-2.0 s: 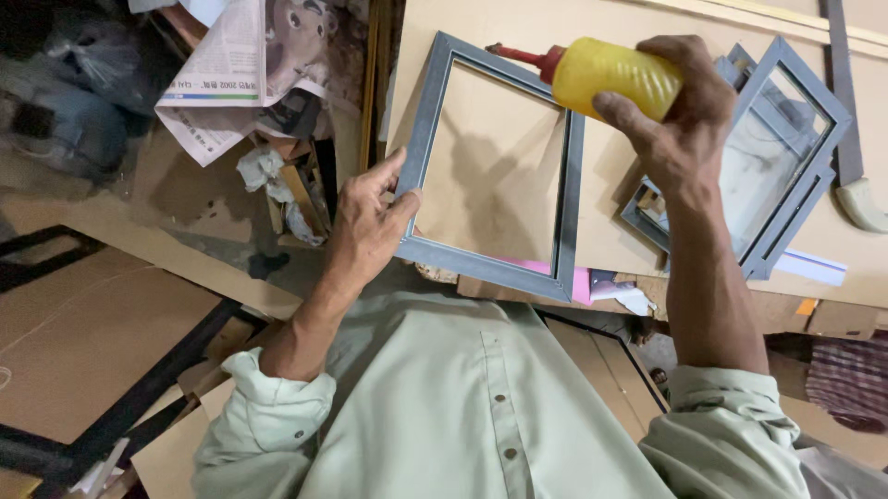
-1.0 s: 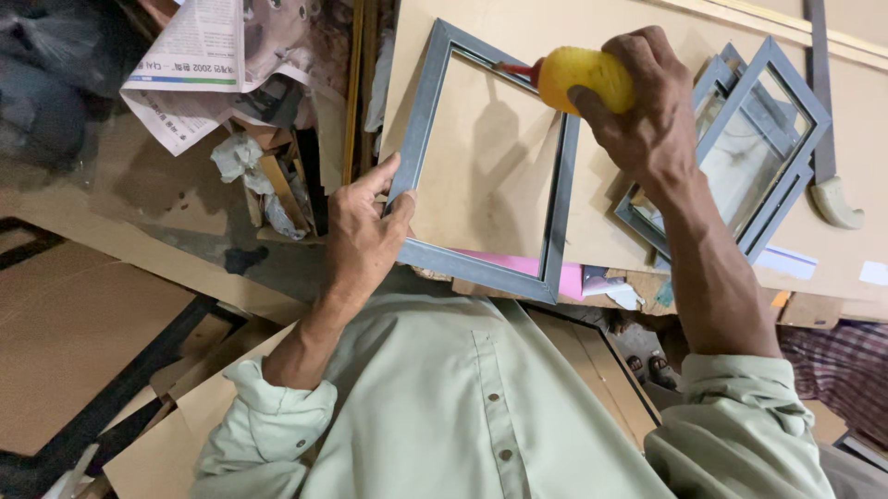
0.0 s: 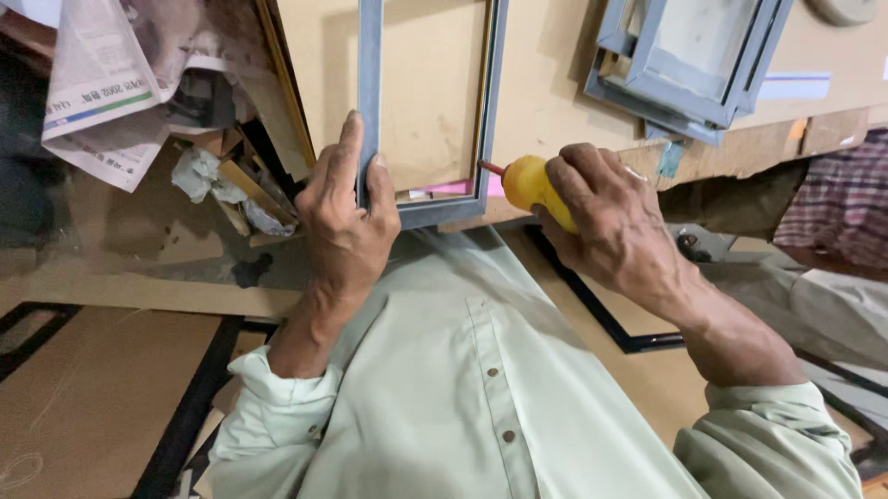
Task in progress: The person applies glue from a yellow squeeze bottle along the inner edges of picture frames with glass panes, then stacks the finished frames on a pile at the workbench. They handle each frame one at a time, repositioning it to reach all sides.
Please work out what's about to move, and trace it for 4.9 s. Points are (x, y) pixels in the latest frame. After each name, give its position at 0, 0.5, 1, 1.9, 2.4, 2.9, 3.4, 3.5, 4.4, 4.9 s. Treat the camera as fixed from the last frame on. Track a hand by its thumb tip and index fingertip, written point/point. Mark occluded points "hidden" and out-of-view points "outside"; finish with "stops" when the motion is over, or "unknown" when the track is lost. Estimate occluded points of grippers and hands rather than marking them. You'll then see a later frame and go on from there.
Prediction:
yellow glue bottle with red nozzle: (538, 189) (490, 192) (438, 138) outside (525, 81) (509, 207) (438, 149) (444, 83) (460, 194) (526, 173)
grey picture frame: (427, 94) (423, 117) (410, 94) (403, 87) (409, 93) (407, 105) (409, 106) (406, 106) (406, 97) (402, 114)
left hand: (371, 161)/(354, 113) (341, 156)/(336, 119) (323, 160)/(317, 130) (324, 159)/(317, 133) (334, 167)/(328, 130) (342, 163)/(336, 126) (329, 167)/(325, 139) (330, 169)/(326, 143) (320, 161)/(315, 132) (320, 171)/(318, 137)
right hand: (540, 210)/(550, 172) (488, 216)/(489, 168) (436, 152)/(435, 98) (506, 3)/outside (534, 108)/(533, 70) (505, 230)/(496, 183) (440, 167)/(436, 112) (441, 103)/(447, 50) (473, 216)/(467, 166) (533, 187)/(527, 147)

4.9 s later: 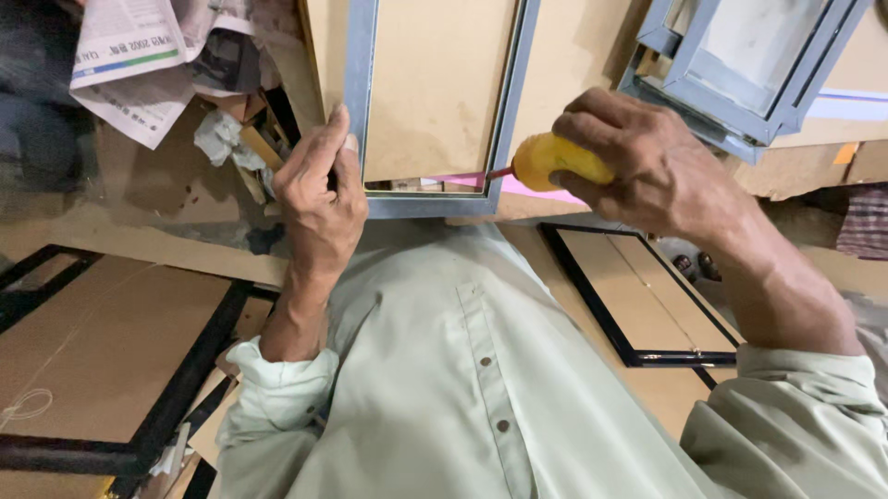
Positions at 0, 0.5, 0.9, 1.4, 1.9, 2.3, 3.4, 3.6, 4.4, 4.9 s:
yellow glue bottle with red nozzle: (558, 162) outside (549, 191) (851, 125) outside outside hidden hidden hidden hidden
grey picture frame: (433, 83) (434, 79) (434, 91) (433, 70) (460, 50) (460, 50) (460, 50) (453, 45) (454, 52) (446, 55)
clear glass pane: hidden hidden hidden hidden hidden outside outside (457, 44) (453, 53) (441, 56)
left hand: (341, 140)/(342, 103) (335, 156)/(332, 120) (340, 154)/(335, 118) (327, 130)/(317, 103) (343, 49)/(321, 8) outside outside (355, 18)/outside (396, 75)/(387, 3) (388, 72)/outside
right hand: (563, 178)/(562, 134) outside (548, 216)/(549, 171) (846, 167)/(861, 111) outside outside (575, 41)/outside (531, 75)/(556, 22) (487, 95)/(533, 48) (502, 107)/(542, 80)

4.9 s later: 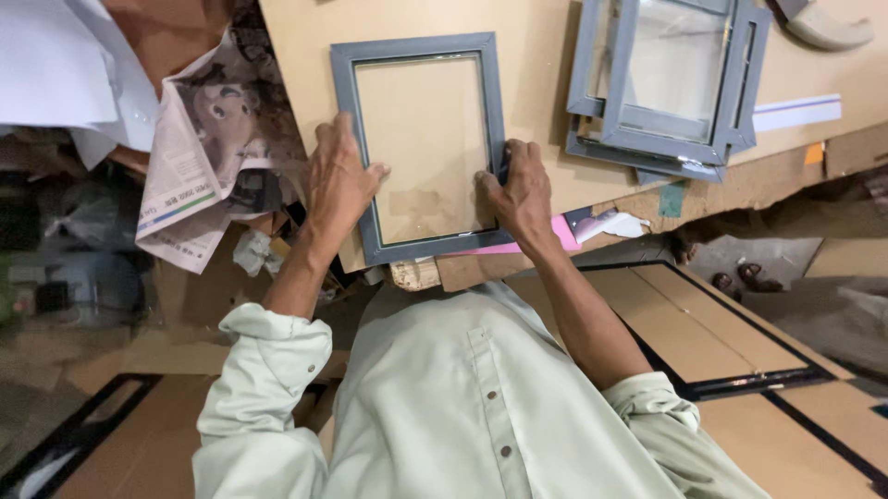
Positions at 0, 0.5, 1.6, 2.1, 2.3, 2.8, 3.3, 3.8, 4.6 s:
grey picture frame: (423, 147) (584, 67) (663, 35) stops
clear glass pane: (423, 147) (569, 73) (666, 37) stops
left hand: (384, 169)/(344, 116) (502, 101)/(474, 18) outside outside outside outside outside outside outside
right hand: (483, 174)/(512, 145) (619, 147)/(658, 117) outside outside outside outside outside outside outside

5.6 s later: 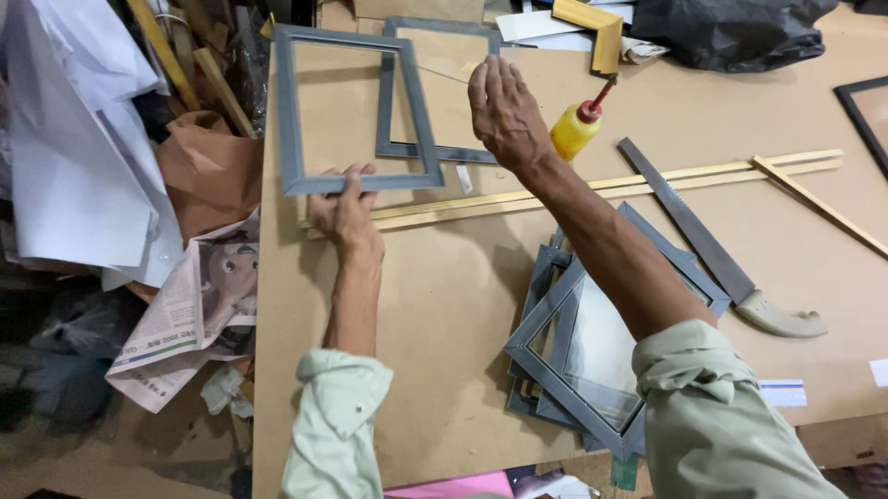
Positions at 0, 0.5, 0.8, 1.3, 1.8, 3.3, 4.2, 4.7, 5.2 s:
yellow glue bottle with red nozzle: (574, 129) (568, 133) (569, 129) (391, 381) (272, 424) (432, 438) outside outside (244, 428)
grey picture frame: (354, 111) (232, 294) (308, 353) (361, 383) (369, 383) (320, 417) (333, 423) (340, 399) (338, 406)
left hand: (358, 171)/(338, 168) (186, 418)/(181, 407) (236, 455)/(230, 427) (248, 409)/(263, 411) (258, 402)/(268, 415) (220, 426)/(237, 444) (209, 452)/(235, 448) (209, 421)/(239, 413) (212, 409)/(228, 426)
right hand: (482, 101)/(482, 62) (525, 134)/(582, 92) (547, 127)/(571, 95) (421, 375)/(423, 318) (306, 409)/(325, 373) (458, 432)/(459, 402) outside outside/(285, 482) (283, 393)/(301, 359)

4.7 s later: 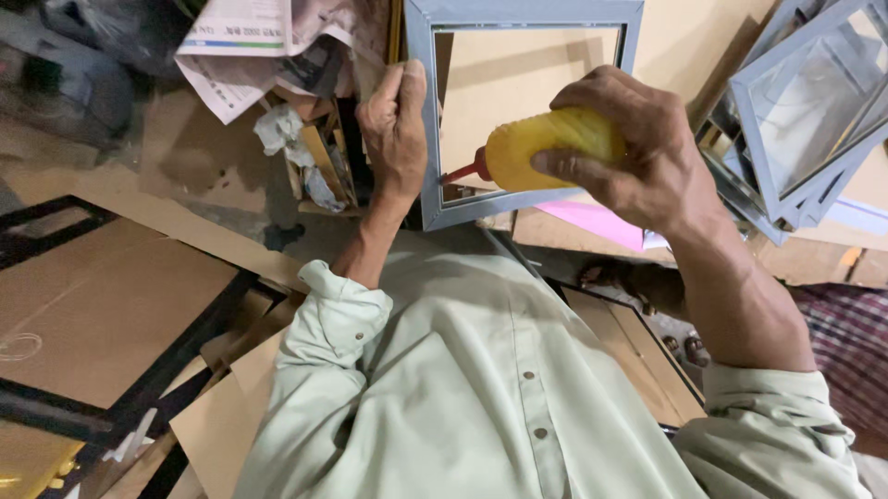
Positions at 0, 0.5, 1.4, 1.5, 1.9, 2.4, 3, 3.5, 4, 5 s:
yellow glue bottle with red nozzle: (549, 148) (565, 17) (660, 184) (695, 176) (678, 117) (669, 28) outside outside outside hidden
grey picture frame: (520, 104) (509, 116) (516, 106) (518, 107) (518, 106) (533, 109) (522, 111) (581, 83) stops
left hand: (411, 68)/(421, 83) (402, 64)/(398, 101) (407, 50)/(406, 71) (407, 50)/(415, 75) (429, 33)/(427, 78) (450, 22)/(436, 65) (424, 42)/(425, 78) outside outside outside
right hand: (540, 167)/(557, 117) (559, 24)/outside (653, 195)/(670, 158) (682, 186)/(702, 148) (670, 134)/(702, 95) (652, 53)/outside outside outside outside (823, 15)/outside

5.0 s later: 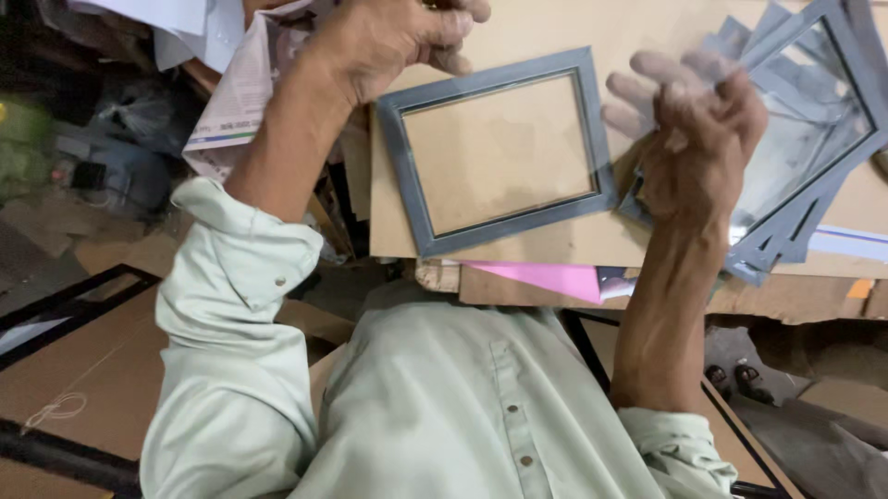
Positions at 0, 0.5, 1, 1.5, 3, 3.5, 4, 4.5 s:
grey picture frame: (497, 152) (496, 155) (495, 155) (495, 142) (497, 137) (598, 106) (788, 120) (804, 119)
clear glass pane: (590, 90) (513, 152) (511, 154) (502, 140) (502, 138) (610, 109) (794, 120) (804, 119)
left hand: (454, 29)/(459, 22) (401, 170)/(388, 133) (406, 174)/(399, 138) (414, 179)/(407, 143) (482, 90)/(471, 42) (519, 61)/(484, 3) (756, 86)/(728, 36) outside
right hand: (676, 87)/(687, 50) (549, 196)/(571, 181) (547, 190)/(563, 177) (539, 186)/(546, 182) (530, 207)/(539, 203) (599, 188)/(636, 180) (811, 138)/(854, 145) outside

